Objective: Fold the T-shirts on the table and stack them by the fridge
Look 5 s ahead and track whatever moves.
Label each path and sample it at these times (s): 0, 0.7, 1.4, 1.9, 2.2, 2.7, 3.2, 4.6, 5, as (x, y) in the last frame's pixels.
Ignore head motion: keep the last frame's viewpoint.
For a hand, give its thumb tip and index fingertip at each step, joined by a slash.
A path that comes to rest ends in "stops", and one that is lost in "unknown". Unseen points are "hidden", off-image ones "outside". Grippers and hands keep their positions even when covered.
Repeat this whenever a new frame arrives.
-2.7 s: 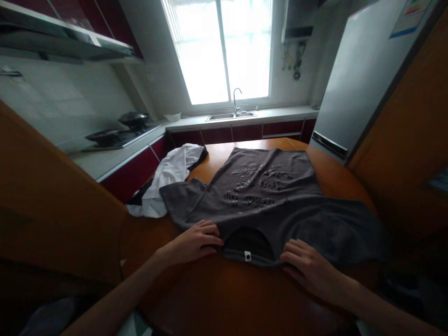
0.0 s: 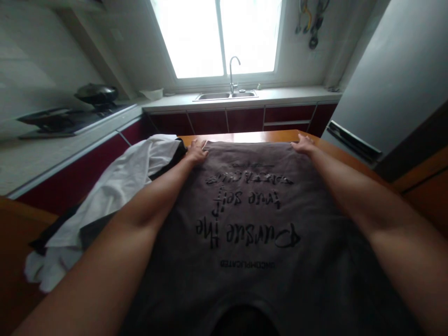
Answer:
dark gray printed T-shirt: (248, 222) (248, 233) (253, 235) (256, 231) (253, 244) (250, 254) (254, 263) (256, 253) (253, 241)
left hand: (208, 151)/(206, 140) (198, 296)/(219, 273) (202, 265)/(208, 235) (205, 267)/(209, 236) (226, 301)/(235, 261) outside outside (221, 299)/(231, 262) (228, 299)/(234, 259)
right hand: (290, 144)/(295, 137) (292, 286)/(273, 260) (321, 253)/(323, 227) (324, 251)/(324, 227) (285, 255)/(279, 225) (276, 269)/(265, 244) (275, 272)/(260, 264) (243, 309)/(241, 265) (283, 250)/(286, 220)

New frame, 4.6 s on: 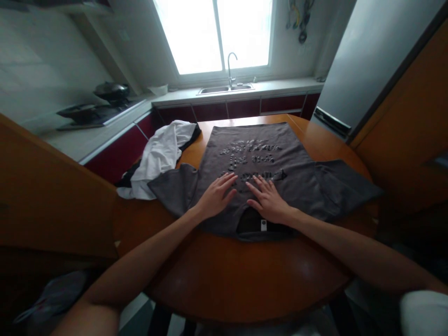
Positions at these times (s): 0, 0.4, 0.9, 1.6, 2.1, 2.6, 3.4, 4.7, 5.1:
right hand: (248, 200)/(246, 184) (270, 173)/(272, 162) (290, 166)/(304, 160) (274, 177)/(281, 161) (263, 184)/(269, 169) (267, 179)/(271, 168) (269, 180)/(270, 171) (262, 183)/(259, 179) (238, 198)/(233, 198)

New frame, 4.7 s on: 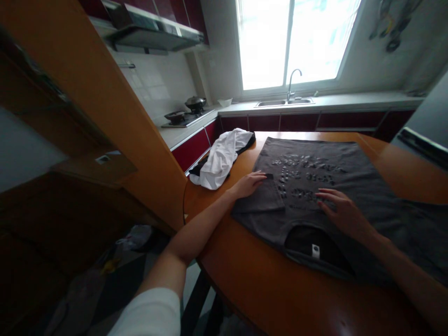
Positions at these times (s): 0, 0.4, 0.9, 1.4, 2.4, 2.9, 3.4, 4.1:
left hand: (262, 183)/(268, 179) (267, 187)/(272, 181) (267, 186)/(271, 177) (263, 174)/(266, 175) (272, 183)/(275, 176) (272, 182)/(273, 173) (268, 178)/(269, 170) (273, 187)/(275, 177)
right hand: (319, 202)/(314, 196) (289, 209)/(283, 208) (286, 195)/(280, 195) (289, 206)/(282, 209) (279, 213)/(270, 201) stops

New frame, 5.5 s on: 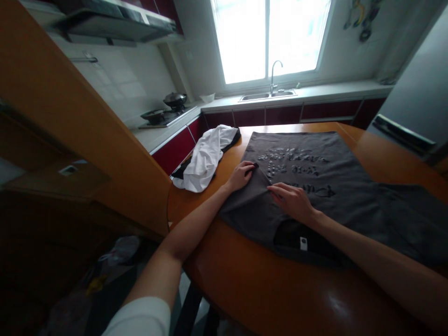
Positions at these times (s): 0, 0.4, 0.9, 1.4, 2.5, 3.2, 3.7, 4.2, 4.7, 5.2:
left hand: (252, 172)/(257, 168) (257, 179)/(260, 172) (262, 188)/(264, 175) (262, 188)/(264, 175) (262, 188)/(264, 175) (262, 188)/(264, 174) (251, 174)/(253, 166) (239, 170)/(237, 172) (237, 171)/(236, 170) (250, 174)/(251, 166)
right hand: (273, 194)/(266, 190) (272, 198)/(274, 202) (262, 208)/(257, 205) (226, 241)/(225, 233) (220, 245)/(223, 231) (254, 214)/(260, 195) (258, 211)/(262, 195) (258, 209)/(262, 195) unknown

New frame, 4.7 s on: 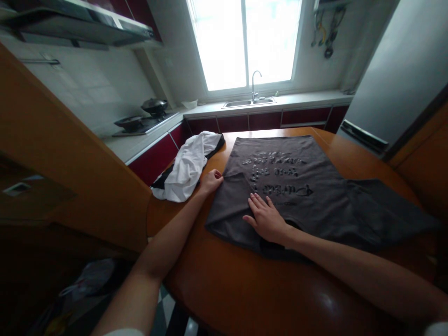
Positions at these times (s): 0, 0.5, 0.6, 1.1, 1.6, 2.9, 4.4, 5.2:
left hand: (222, 178)/(221, 177) (235, 180)/(235, 172) (239, 186)/(237, 175) (245, 186)/(243, 174) (244, 188)/(244, 176) (244, 186)/(242, 174) (308, 196)/(310, 198) (306, 169)/(305, 170)

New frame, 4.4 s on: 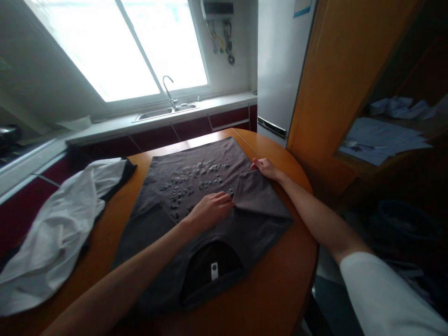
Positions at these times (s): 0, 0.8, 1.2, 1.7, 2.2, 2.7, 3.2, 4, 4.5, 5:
left hand: (231, 209)/(235, 208) (229, 177)/(230, 177) (234, 176)/(234, 175) (211, 181)/(218, 179) (155, 221)/(161, 216) (160, 228)/(166, 219) (161, 229)/(166, 218) (161, 228)/(166, 217) (161, 229)/(166, 218) (164, 239)/(169, 221)
right hand: (250, 158)/(252, 170) (252, 157)/(253, 169) (252, 158)/(252, 169) (250, 167)/(247, 167) (242, 184)/(244, 173) (240, 178)/(242, 177) (248, 174)/(245, 170) (258, 196)/(256, 178) (231, 190)/(230, 173) (219, 201)/(223, 185)

